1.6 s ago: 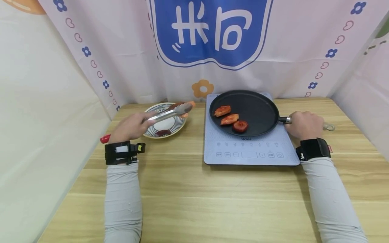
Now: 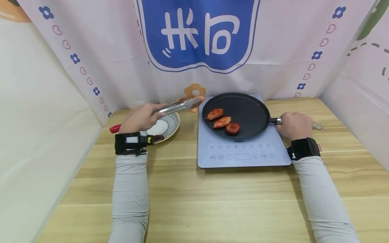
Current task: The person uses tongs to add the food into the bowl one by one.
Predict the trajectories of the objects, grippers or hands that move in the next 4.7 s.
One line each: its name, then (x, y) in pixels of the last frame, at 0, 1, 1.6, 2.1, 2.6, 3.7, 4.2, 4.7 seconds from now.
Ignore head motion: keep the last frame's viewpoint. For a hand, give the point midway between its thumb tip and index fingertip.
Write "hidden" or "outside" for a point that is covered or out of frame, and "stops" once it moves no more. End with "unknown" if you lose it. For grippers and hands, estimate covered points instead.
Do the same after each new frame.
metal tongs with red handle: (167, 110) (180, 105) (187, 102) (192, 101) (197, 102) (199, 107) (198, 104) (192, 104)
pale orange chicken wing: (197, 104) (209, 100) (213, 99) (218, 99) (221, 100) (224, 104) stops
left hand: (162, 110) (175, 105) (182, 102) (187, 102) (193, 101) (196, 105) (195, 103) (189, 103)

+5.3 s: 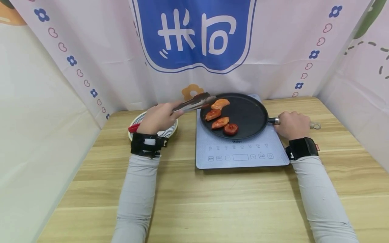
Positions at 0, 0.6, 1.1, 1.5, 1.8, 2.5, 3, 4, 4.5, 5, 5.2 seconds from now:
metal tongs with red handle: (181, 109) (164, 118) (153, 125) (142, 128) (131, 130) (113, 139) (112, 139) (117, 140) stops
left hand: (179, 108) (162, 118) (150, 125) (141, 127) (133, 130) (118, 139) stops

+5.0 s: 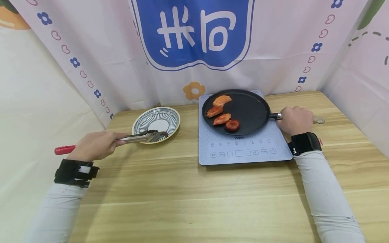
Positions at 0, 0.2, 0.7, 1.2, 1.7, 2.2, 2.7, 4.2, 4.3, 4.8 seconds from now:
metal tongs with red handle: (122, 139) (122, 139) (122, 140) (122, 139) (124, 138) (124, 137) (127, 135) (135, 129) (135, 129) (141, 127)
dark red octopus tentacle: (161, 135) (161, 135) (160, 132) (162, 130) (164, 128) (165, 126) (169, 126) (180, 120) (181, 120) (186, 118)
left hand: (123, 139) (123, 139) (122, 139) (122, 139) (125, 137) (125, 136) (127, 135) (134, 130) (135, 130) (140, 127)

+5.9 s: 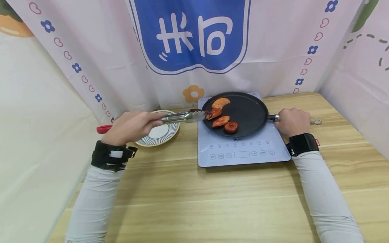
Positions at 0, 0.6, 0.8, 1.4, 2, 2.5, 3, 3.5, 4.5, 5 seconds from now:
metal tongs with red handle: (162, 119) (175, 117) (182, 116) (193, 117) (204, 114) (212, 113) (219, 110) (219, 116) (209, 113) (197, 115)
dark red octopus tentacle: (205, 114) (218, 113) (227, 113) (236, 115) (244, 120) (249, 124) stops
left hand: (160, 120) (173, 118) (180, 117) (191, 117) (203, 115) (209, 117) (216, 115) (216, 119) (209, 114) (196, 114)

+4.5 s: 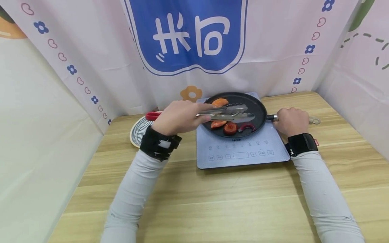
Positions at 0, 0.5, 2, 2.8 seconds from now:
metal tongs with red handle: (207, 114) (195, 116) (159, 122) (141, 131)
left hand: (207, 115) (194, 115) (157, 121) (137, 133)

